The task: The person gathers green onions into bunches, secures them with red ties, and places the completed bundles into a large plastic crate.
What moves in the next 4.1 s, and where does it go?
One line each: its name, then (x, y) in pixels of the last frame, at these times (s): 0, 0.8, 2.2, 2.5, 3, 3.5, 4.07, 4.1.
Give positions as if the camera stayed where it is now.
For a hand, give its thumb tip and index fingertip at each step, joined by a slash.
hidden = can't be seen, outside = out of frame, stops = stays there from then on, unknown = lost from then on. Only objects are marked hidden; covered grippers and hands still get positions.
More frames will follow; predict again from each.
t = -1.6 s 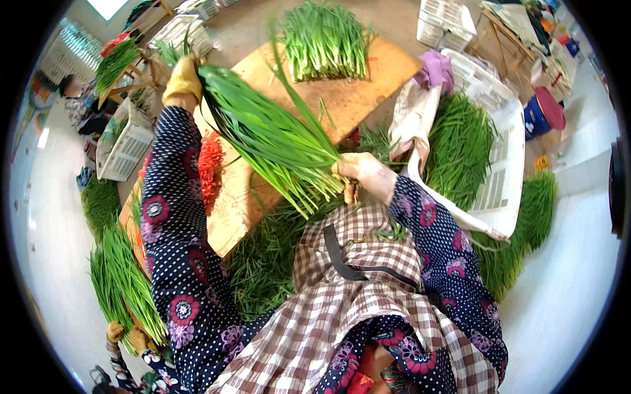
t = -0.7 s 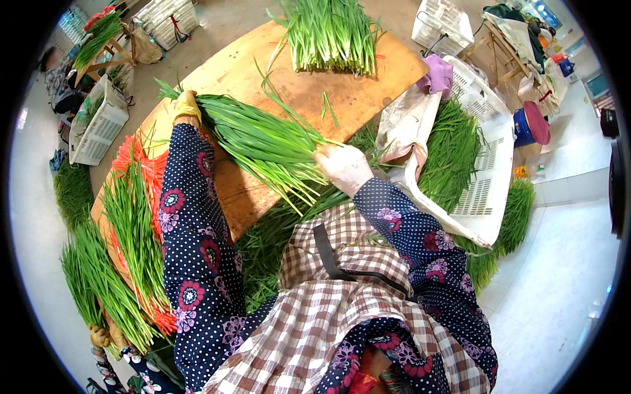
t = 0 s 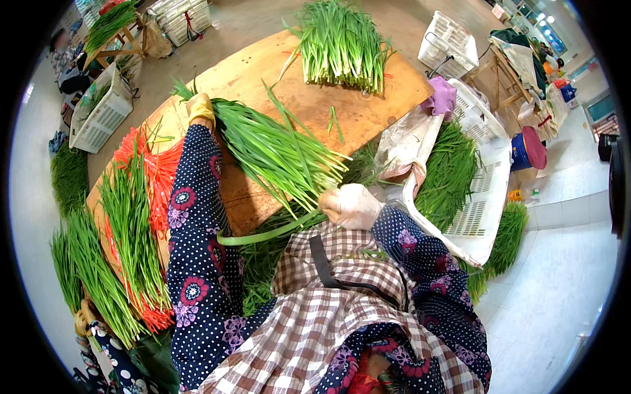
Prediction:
bunch of green onions: (272, 151) (257, 145) (258, 141) (256, 136) (258, 141) (259, 136) (266, 136) (265, 137)
left hand: (203, 102)/(203, 105) (183, 82)/(158, 86) (290, 197)/(303, 199) (289, 196)/(301, 205) (291, 194)/(303, 195) (317, 184)/(320, 186) (313, 193)/(317, 196) (310, 195)/(317, 197)
right hand: (327, 210)/(325, 205) (323, 175)/(326, 165) (313, 194)/(316, 192) (296, 197)/(299, 198) (355, 215)/(355, 195) (333, 170)/(335, 163) (336, 164)/(338, 155) (338, 162)/(339, 153)

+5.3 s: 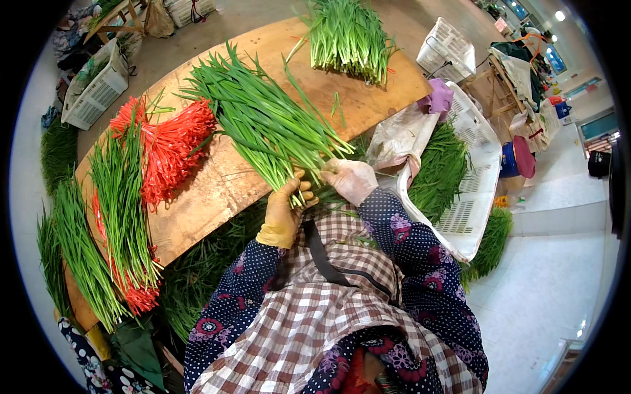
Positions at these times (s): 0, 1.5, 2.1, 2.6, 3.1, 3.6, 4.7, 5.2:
left hand: (293, 179)/(302, 175) (281, 172)/(290, 175) (288, 173)/(292, 179) (298, 171)/(305, 173) (297, 172)/(303, 172) (286, 175)/(297, 174) (292, 181)/(299, 183) (298, 176)/(304, 175)
right hand: (324, 175)/(329, 169) (337, 205)/(340, 194) (310, 178)/(320, 169) (318, 164)/(314, 171) (340, 155)/(332, 164) (315, 167)/(314, 177) (330, 191)/(335, 200) (388, 207)/(390, 204)

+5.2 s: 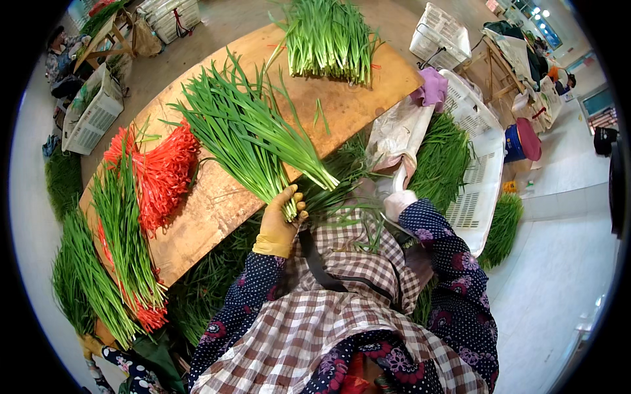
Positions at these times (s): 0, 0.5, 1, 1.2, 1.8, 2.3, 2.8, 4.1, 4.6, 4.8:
left hand: (288, 188)/(295, 186) (301, 176)/(308, 176) (306, 167)/(316, 164) (304, 169)/(315, 168) (302, 171)/(312, 169) (302, 175)/(306, 171) (288, 171)/(299, 169) (285, 180)/(295, 176) (286, 178)/(294, 176) (283, 177)/(289, 176)
right hand: (387, 209)/(390, 205) (318, 167)/(327, 155) (318, 173)/(321, 166) (320, 175)/(318, 169) (318, 197)/(315, 190) (313, 171)/(317, 172) (366, 156)/(361, 165) (301, 175)/(301, 181) (330, 174)/(333, 179) (350, 180)/(350, 187)

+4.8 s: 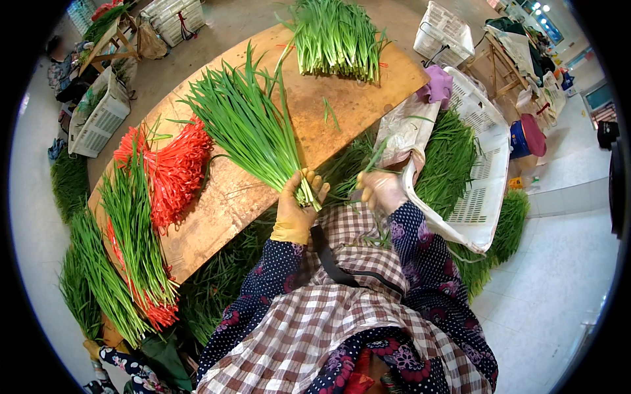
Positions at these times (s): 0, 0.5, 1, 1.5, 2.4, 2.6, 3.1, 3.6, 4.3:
bunch of green onions: (251, 126) (268, 140) (282, 153) (235, 109) (256, 8) outside (357, 22) (341, 43) (338, 38)
left hand: (297, 173)/(303, 173) (320, 202)/(332, 203) (323, 208)/(335, 203) (301, 157)/(284, 135) (281, 56)/(281, 49) (318, 6)/(320, 10) outside (342, 4)/(330, 9) outside
right hand: (362, 177)/(363, 183) (288, 172)/(285, 185) (314, 207)/(307, 197) (303, 202)/(300, 163) (274, 98)/(289, 55) (310, 47)/(323, 21) (350, 5)/(359, 13) (337, 19)/(346, 26) (343, 24)/(357, 23)

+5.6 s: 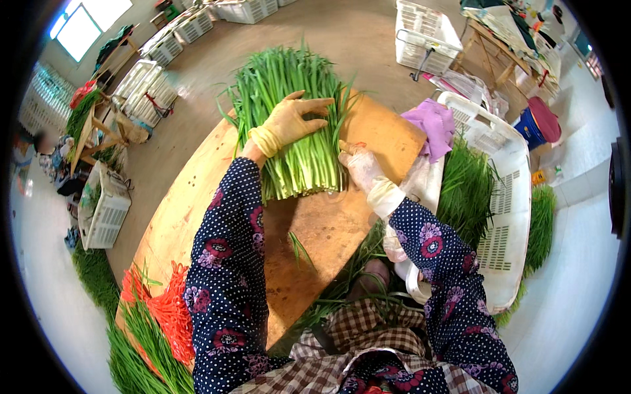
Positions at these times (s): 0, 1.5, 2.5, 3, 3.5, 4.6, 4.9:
few green onion stalks: hidden hidden hidden (285, 175) outside (190, 212) (190, 212)
left hand: (324, 123)/(333, 100) (329, 134)/(337, 124) (335, 127)/(334, 127) (333, 126)/(331, 125) (339, 121)/(335, 121) (345, 115)/(337, 116) (333, 114)/(329, 115)
right hand: (340, 154)/(338, 145) (309, 157)/(306, 154) (315, 177)/(301, 174) (304, 215)/(286, 212) unknown

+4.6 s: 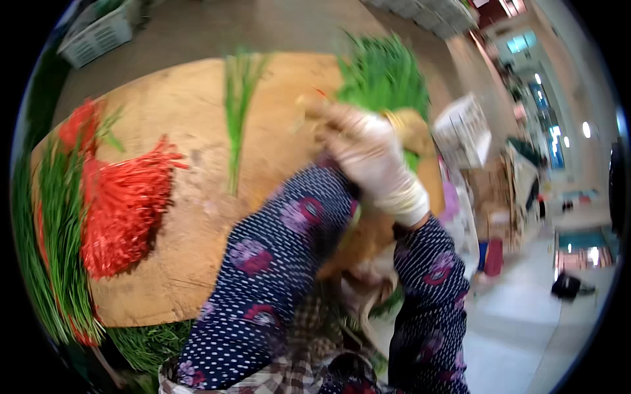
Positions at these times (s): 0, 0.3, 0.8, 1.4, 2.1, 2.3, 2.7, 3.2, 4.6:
bunch of green onions: (386, 94) (386, 94) (386, 94) (386, 94) (386, 94) (386, 94) (386, 94) (381, 108) (387, 113)
single green onion stalk: (366, 200) (366, 200) (371, 183) hidden hidden hidden hidden hidden hidden
left hand: (425, 153)/(414, 147) (418, 145)/(410, 140) (412, 147)/(405, 142) (411, 145)/(420, 136) (419, 151)/(436, 143) (409, 156)/(421, 150) (410, 158)/(422, 153) (398, 161)/(399, 153) (414, 157)/(429, 145)
right hand: (313, 140)/(303, 112) (375, 243)/(355, 221) (348, 251)/(342, 238) (513, 167)/(520, 161) (393, 189)/(393, 179) (391, 195)/(391, 186) (411, 179)/(410, 171) (416, 177)/(413, 170) (410, 146)/(415, 139)

